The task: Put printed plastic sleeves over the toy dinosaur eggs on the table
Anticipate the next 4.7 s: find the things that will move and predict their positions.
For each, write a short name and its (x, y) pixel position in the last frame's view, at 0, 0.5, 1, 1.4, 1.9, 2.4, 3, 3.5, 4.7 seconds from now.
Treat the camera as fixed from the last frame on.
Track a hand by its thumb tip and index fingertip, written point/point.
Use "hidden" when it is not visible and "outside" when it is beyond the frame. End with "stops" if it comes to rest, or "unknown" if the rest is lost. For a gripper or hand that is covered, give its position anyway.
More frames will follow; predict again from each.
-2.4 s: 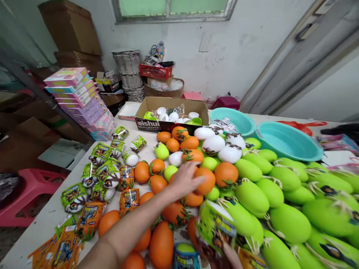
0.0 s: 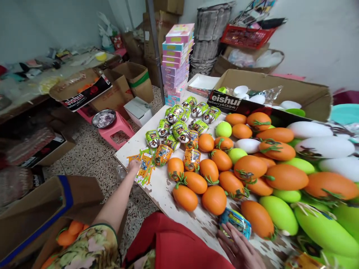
orange printed sleeve: (143, 166) (144, 167) (149, 167) (191, 188) (192, 192) (198, 198) (191, 179) (176, 175) (186, 185)
left hand: (142, 161)/(139, 162) (139, 162)/(137, 161) (144, 164)/(147, 167) (196, 183)/(193, 188) (204, 188)/(199, 192) (211, 193)/(206, 197) (203, 180)/(205, 178) (180, 173)/(181, 170) (194, 181)/(197, 182)

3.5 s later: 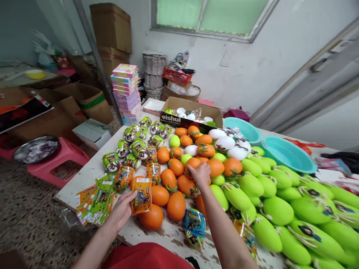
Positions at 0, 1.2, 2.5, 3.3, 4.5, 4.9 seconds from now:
orange printed sleeve: (141, 194) (150, 202) (162, 212) (167, 220) (155, 130) (155, 130)
orange dinosaur egg: (193, 167) hidden (161, 232) (167, 222) (155, 130) (155, 130)
left hand: (139, 190)/(140, 187) (150, 193)/(154, 193) (164, 222)/(167, 211) (164, 232)/(170, 215) (143, 125)/(142, 124) (102, 191)/(98, 196)

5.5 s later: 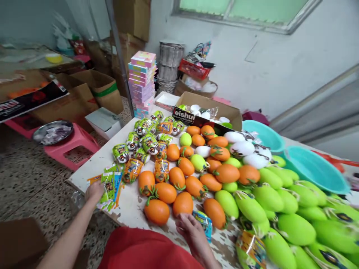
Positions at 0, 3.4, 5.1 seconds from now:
green printed sleeve: (108, 187) hidden (197, 247)
white dinosaur egg: (242, 149) outside (189, 266)
right hand: (182, 213)/(181, 216) outside outside/(195, 239)

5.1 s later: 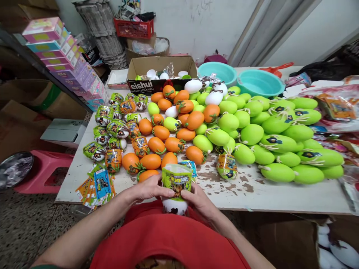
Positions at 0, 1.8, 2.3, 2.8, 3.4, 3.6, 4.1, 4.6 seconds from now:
green printed sleeve: (177, 184) hidden (133, 93) stops
white dinosaur egg: (176, 199) hidden (133, 94) stops
blue printed sleeve: (102, 182) (102, 182) (102, 182) (101, 185) (96, 186) (91, 189) (141, 195) (144, 205)

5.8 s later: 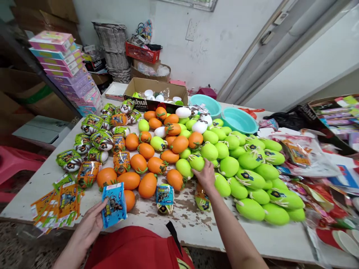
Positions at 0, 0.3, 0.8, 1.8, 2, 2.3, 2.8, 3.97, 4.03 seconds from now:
blue printed sleeve: (114, 204) (109, 204) (120, 178) (123, 200) (122, 200) (121, 202) (127, 212) stops
green dinosaur egg: (196, 161) (198, 171) (144, 183) (139, 210) (135, 210) (131, 217) (131, 228) (130, 224) (130, 222)
left hand: (111, 203)/(110, 197) (109, 196)/(110, 194) (123, 182)/(129, 179) (129, 187)/(130, 192) (128, 185)/(129, 188) (117, 203)/(124, 195) (125, 223)/(134, 204) (124, 228)/(133, 208) (125, 227)/(133, 207)
right hand: (194, 168)/(205, 159) (193, 178)/(200, 165) (153, 179)/(148, 176) (141, 210)/(133, 194) (137, 206)/(130, 193) (134, 217)/(129, 200) (136, 216)/(130, 207) (135, 221)/(131, 210) (135, 219)/(131, 206)

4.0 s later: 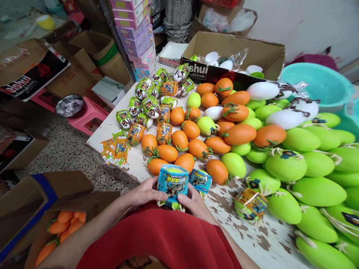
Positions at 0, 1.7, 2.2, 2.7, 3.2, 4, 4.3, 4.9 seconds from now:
blue printed sleeve: (173, 185) (183, 96) (188, 98) stops
green dinosaur egg: (172, 193) (183, 98) (188, 99) stops
green dinosaur egg: (194, 101) (196, 100) (194, 121) (192, 151) (190, 149) stops
orange printed sleeve: hidden (119, 147) (118, 149) (112, 150) (151, 156) (160, 167) (157, 178) (130, 174)
left hand: (168, 196)/(174, 180) (111, 147)/(112, 148) (115, 146)/(114, 149) (110, 146)/(112, 150) (146, 149)/(147, 151) (153, 159)/(155, 160) (155, 173)/(160, 168) (129, 171)/(131, 169)
right hand: (178, 194)/(173, 178) (187, 103)/(195, 97) unknown

